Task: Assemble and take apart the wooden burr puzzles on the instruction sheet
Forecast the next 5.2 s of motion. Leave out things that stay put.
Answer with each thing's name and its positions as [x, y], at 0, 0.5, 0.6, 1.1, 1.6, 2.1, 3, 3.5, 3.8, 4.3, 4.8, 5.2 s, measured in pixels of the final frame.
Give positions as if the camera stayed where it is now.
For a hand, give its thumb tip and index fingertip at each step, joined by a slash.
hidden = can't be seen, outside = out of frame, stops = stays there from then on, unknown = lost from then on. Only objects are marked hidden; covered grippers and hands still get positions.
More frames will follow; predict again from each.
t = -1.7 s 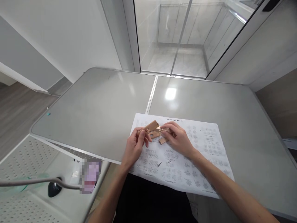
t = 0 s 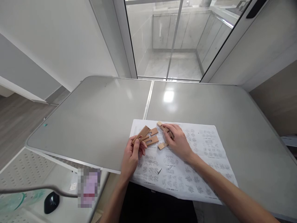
dark wooden notched slat: [142, 134] [142, 135] [141, 135] [140, 134] [133, 132] [130, 132] [124, 133] [138, 141] [164, 158] [175, 156] [171, 154] [171, 155]
dark wooden slotted slat: [151, 141] [151, 141] [151, 141] [148, 139] [143, 143] [141, 146] [135, 156] [159, 160] [183, 161] [190, 156] [185, 154] [184, 155]
dark wooden slat with side notch: [153, 133] [153, 133] [153, 133] [150, 130] [141, 137] hidden hidden [139, 133] stops
light wooden notched block: [163, 126] [160, 126] [160, 127] [149, 122] stops
left hand: [139, 139]/[142, 139] [138, 139]/[142, 139] [138, 140]/[142, 139] [136, 139]/[140, 139] [128, 138]/[134, 138] [125, 139]/[132, 138] [121, 140]/[128, 142] [135, 147]/[140, 146] [159, 163]/[162, 165] [171, 158]/[171, 159] [167, 156]/[168, 158] [165, 156]/[166, 157]
right hand: [165, 131]/[161, 126] [160, 135]/[158, 128] [160, 135]/[158, 129] [156, 125]/[156, 129] [148, 141]/[142, 134] [146, 143]/[140, 139] [138, 151]/[138, 151] [163, 156]/[159, 154] [184, 154]/[176, 163] [192, 151]/[175, 142] [174, 157]/[177, 139] [172, 157]/[177, 140]

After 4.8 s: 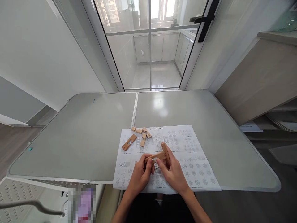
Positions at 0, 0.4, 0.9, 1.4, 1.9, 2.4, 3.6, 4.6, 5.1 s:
dark wooden notched slat: [157, 157] [157, 157] [157, 157] [157, 158] [156, 158] [155, 158] [155, 159] [153, 163] hidden
dark wooden slotted slat: [166, 154] [165, 155] [165, 154] [163, 155] [159, 157] [159, 157] [159, 155] [157, 159] [162, 162]
dark wooden slat with side notch: [129, 142] [129, 142] [129, 142] [129, 142] [129, 142] [129, 142] [129, 142] [127, 148] [157, 163]
left hand: [153, 159]/[155, 161] [152, 159]/[154, 161] [153, 159]/[155, 161] [152, 160]/[155, 160] [153, 159]/[156, 161] [151, 158]/[155, 157] [136, 149]/[137, 147] [126, 152]/[125, 157] [156, 151]/[153, 164]
right hand: [159, 158]/[162, 143] [158, 160]/[162, 143] [158, 160]/[163, 143] [158, 161]/[160, 143] [158, 161]/[155, 145] [158, 161]/[156, 145] [160, 160]/[155, 146] [157, 162]/[154, 156] [155, 167]/[154, 161]

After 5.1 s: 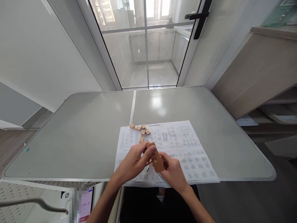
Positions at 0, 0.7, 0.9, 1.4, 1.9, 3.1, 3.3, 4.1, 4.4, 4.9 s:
dark wooden notched slat: hidden hidden hidden hidden hidden [147, 165] [147, 165] [147, 159] stops
dark wooden slotted slat: [161, 158] [161, 156] [161, 156] [161, 154] [160, 160] [148, 163] [147, 161] [150, 161] [151, 161] [148, 159]
dark wooden slat with side notch: [155, 158] [160, 162] [160, 162] [157, 166] [155, 164] [144, 165] [144, 153] [143, 158] [141, 161] [147, 159]
left hand: [155, 146]/[152, 159] [163, 152]/[153, 160] [163, 154]/[152, 160] [162, 157]/[153, 161] [159, 149]/[154, 159] [149, 147]/[148, 156] [138, 139]/[137, 149] [137, 163]/[140, 172] [143, 166]/[148, 180] [145, 164]/[144, 180]
right hand: [154, 163]/[153, 157] [156, 162]/[162, 171] [157, 161]/[161, 170] [156, 162]/[160, 169] [155, 163]/[156, 165] [152, 164]/[150, 164] stops

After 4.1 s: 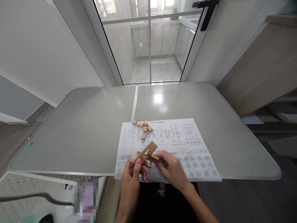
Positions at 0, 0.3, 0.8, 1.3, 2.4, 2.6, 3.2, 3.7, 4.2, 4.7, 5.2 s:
dark wooden notched slat: [149, 155] [149, 155] [149, 155] [150, 156] [147, 156] [154, 153] [187, 124] [188, 122] [189, 120] stops
dark wooden slotted slat: [151, 157] [152, 157] [149, 155] [150, 156] [149, 156] [156, 153] [189, 124] [189, 122] [190, 119] stops
dark wooden slat with side notch: [145, 154] [143, 157] [149, 155] [150, 157] [149, 156] [155, 155] [189, 125] [188, 125] [189, 121] stops
left hand: [139, 158]/[142, 168] [145, 162]/[149, 176] [147, 160]/[146, 176] [149, 161]/[145, 176] [148, 162]/[150, 172] [146, 161]/[150, 167] [127, 141]/[122, 132] [126, 142]/[122, 132] stops
right hand: [154, 159]/[152, 160] [154, 160]/[153, 161] [153, 159]/[152, 160] [154, 159]/[153, 161] [159, 160]/[154, 159] [166, 157]/[161, 155] [196, 126]/[195, 127] [195, 124]/[195, 124] [189, 145]/[190, 143] [192, 142]/[191, 143] [193, 142]/[192, 142]

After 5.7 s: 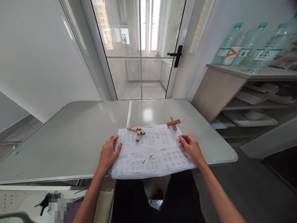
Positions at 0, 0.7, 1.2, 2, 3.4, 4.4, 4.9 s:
light wooden notched block: [132, 129] [132, 129] [132, 129] [132, 129] [132, 128] [134, 117] [134, 120]
light wooden notched block: [141, 130] [141, 130] [141, 130] [141, 130] [141, 130] [140, 126] [145, 120]
left hand: [121, 143]/[119, 137] [121, 144]/[121, 140] [122, 145]/[122, 141] [122, 145]/[122, 142] [130, 130]/[131, 128] [132, 112]/[134, 115] [135, 118]/[137, 118]
right hand: [180, 136]/[179, 138] [180, 137]/[180, 138] [180, 137]/[179, 139] [180, 137]/[180, 139] [154, 132]/[154, 134] [141, 129]/[142, 129] [146, 118]/[146, 123]

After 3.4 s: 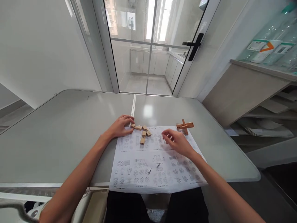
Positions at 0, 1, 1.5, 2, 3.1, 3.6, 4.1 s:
light wooden notched block: [136, 127] [141, 115] [139, 118] [144, 121] [146, 119] stops
light wooden notched block: [147, 131] [146, 126] [153, 119] [156, 115] [150, 118] stops
left hand: [133, 130]/[135, 126] [138, 108]/[140, 112] [140, 116]/[142, 116] [144, 116]/[148, 120] [149, 120]/[148, 126] stops
right hand: [163, 136]/[162, 138] [146, 129]/[147, 129] [155, 117]/[153, 123] [156, 115]/[153, 117] [150, 122]/[152, 123] stops

